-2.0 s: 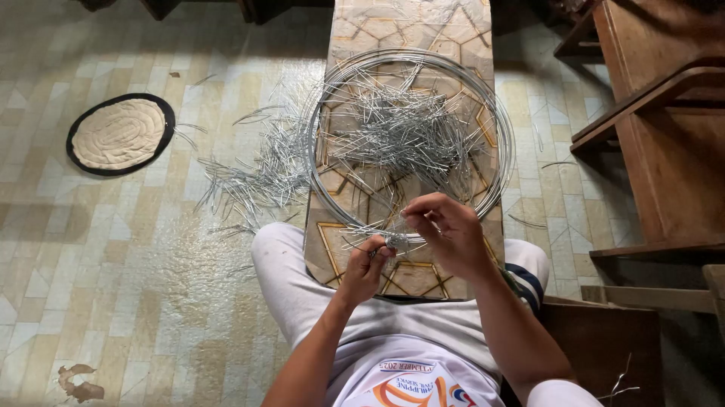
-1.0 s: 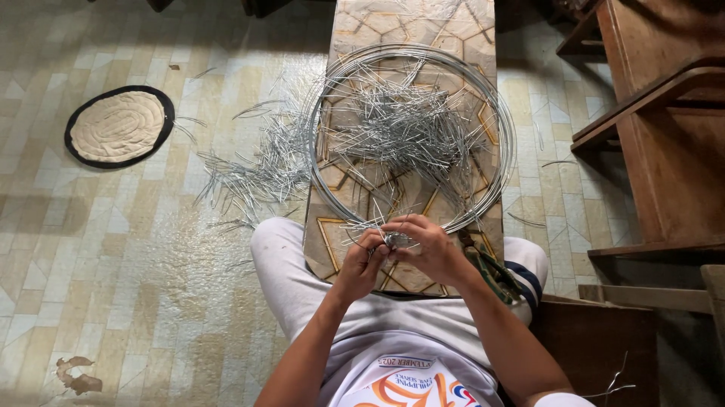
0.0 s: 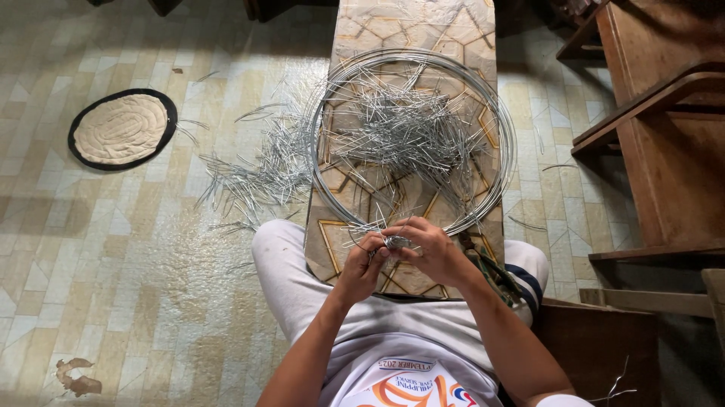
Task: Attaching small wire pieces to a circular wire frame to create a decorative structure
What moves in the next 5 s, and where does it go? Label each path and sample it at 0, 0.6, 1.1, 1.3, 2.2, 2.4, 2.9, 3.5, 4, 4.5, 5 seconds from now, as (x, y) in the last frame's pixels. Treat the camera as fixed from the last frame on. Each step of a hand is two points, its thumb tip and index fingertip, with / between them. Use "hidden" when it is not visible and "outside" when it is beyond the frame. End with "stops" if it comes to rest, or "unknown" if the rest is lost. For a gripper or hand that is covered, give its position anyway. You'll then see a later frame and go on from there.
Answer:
left hand: (385, 247)/(389, 251) (384, 248)/(390, 250) (382, 250)/(385, 254) (381, 250)/(386, 253) (377, 249)/(386, 227) (371, 250)/(382, 220) (403, 257)/(404, 251) (408, 258)/(411, 241) (402, 249)/(407, 259) (395, 232)/(401, 246) (396, 235)/(402, 253)
right hand: (390, 253)/(382, 233) (392, 252)/(388, 233) (396, 252)/(378, 231) (392, 258)/(377, 235) (395, 246)/(385, 230) (396, 243)/(388, 239) (398, 240)/(391, 239) (409, 242)/(397, 243) (406, 238)/(399, 237) (397, 194)/(406, 190) (412, 189)/(416, 187)

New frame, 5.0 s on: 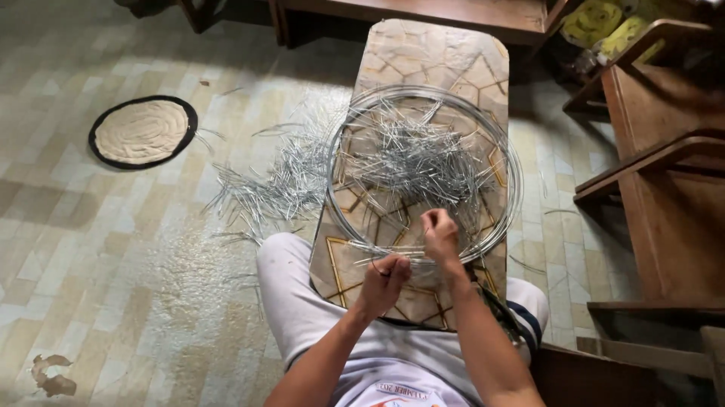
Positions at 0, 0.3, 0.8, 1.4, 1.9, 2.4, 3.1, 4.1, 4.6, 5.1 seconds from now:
right hand: (421, 217)/(424, 216) (446, 211)/(446, 208) (443, 223)/(441, 216) (427, 239)/(427, 228) (452, 227)/(451, 225) (385, 217)/(388, 210) (409, 196)/(412, 191) (437, 239)/(440, 233) (424, 252)/(427, 245) (414, 271)/(414, 265)

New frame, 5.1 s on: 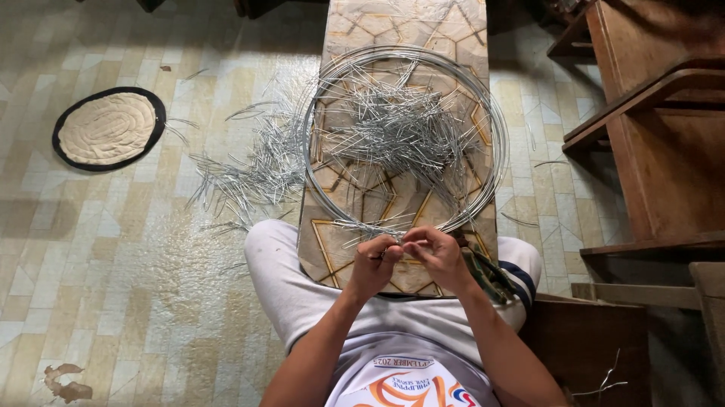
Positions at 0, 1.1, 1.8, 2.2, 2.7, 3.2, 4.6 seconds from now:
left hand: (400, 245)/(399, 255) (401, 251)/(407, 257) (399, 246)/(405, 253) (387, 243)/(398, 250) (386, 237)/(385, 248) (388, 235)/(396, 246) (396, 237)/(401, 245)
right hand: (403, 246)/(403, 240) (398, 243)/(393, 242) (413, 243)/(409, 248) (407, 250)/(405, 247) (445, 200)/(449, 198) (442, 202)/(445, 197) (422, 222)/(413, 202)

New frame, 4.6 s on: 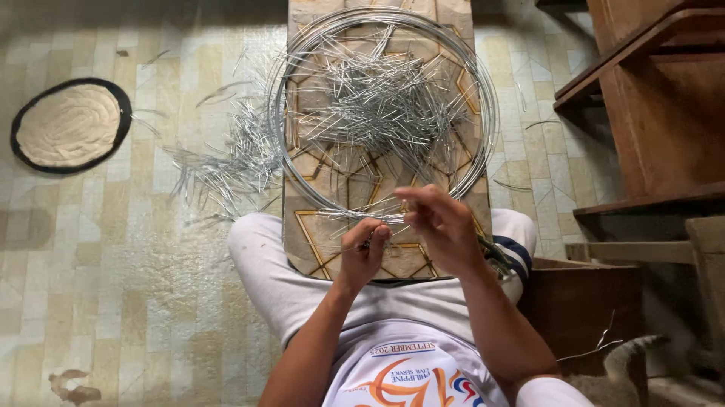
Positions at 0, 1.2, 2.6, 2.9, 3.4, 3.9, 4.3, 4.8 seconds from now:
right hand: (408, 213)/(397, 192) (402, 206)/(393, 198) (467, 86)/(474, 87) (471, 66)/(475, 67) (468, 54)/(471, 52) (457, 85)/(462, 82) (453, 83)/(453, 85) (484, 42)/(484, 47)

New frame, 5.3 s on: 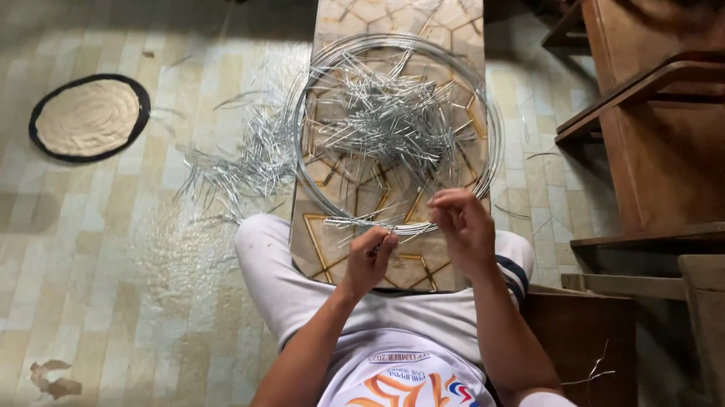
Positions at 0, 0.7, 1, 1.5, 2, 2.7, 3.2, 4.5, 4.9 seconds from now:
bundle of bent wire pieces: (377, 246) (379, 245) (379, 241) (381, 242) (381, 242) (389, 241) (390, 245) (399, 251) (416, 231)
thin tie wire strand: hidden hidden (439, 203) (432, 201) (431, 210) (407, 233) (402, 238) (424, 227) (450, 207)
left hand: (394, 234)/(395, 247) (391, 235)/(392, 245) (393, 234)/(395, 244) (394, 235)/(395, 243) (394, 235)/(395, 247) (398, 239)/(398, 244) (400, 250)/(406, 239) (417, 265)/(420, 229) (414, 248)/(413, 233)
right hand: (433, 208)/(434, 205) (410, 237)/(413, 220) (452, 222)/(456, 217) (416, 212)/(423, 214) (434, 224)/(440, 223) (401, 242)/(390, 223) (399, 241)/(399, 241) (425, 230)/(417, 233) (439, 213)/(433, 212)

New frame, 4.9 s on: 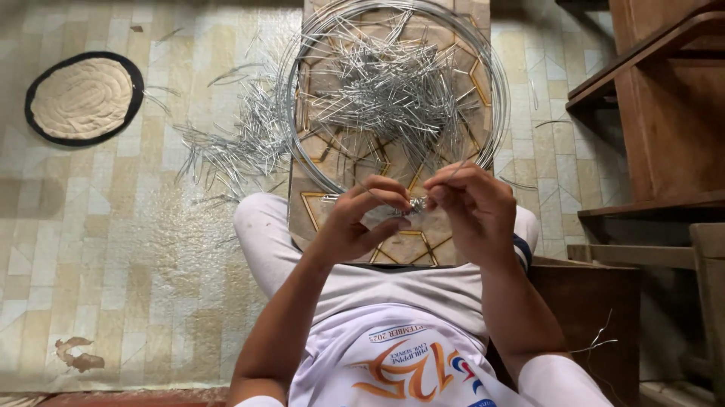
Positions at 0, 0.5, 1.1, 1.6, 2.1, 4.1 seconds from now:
bundle of bent wire pieces: (410, 207) (410, 218) (411, 208) (412, 211) (417, 211) (378, 224)
thin tie wire strand: (444, 181) (491, 181) (466, 165) (438, 192) (451, 175) hidden
left hand: (408, 225)/(407, 209) (379, 217)/(394, 225) (436, 241)/(430, 209) (438, 231)/(431, 211) (436, 232)/(437, 208) (395, 223)/(390, 216)
right hand: (433, 188)/(427, 187) (486, 186)/(474, 193) (481, 155)/(466, 161) (472, 157)/(461, 168) (472, 137)/(458, 134) (396, 396)/(379, 383)

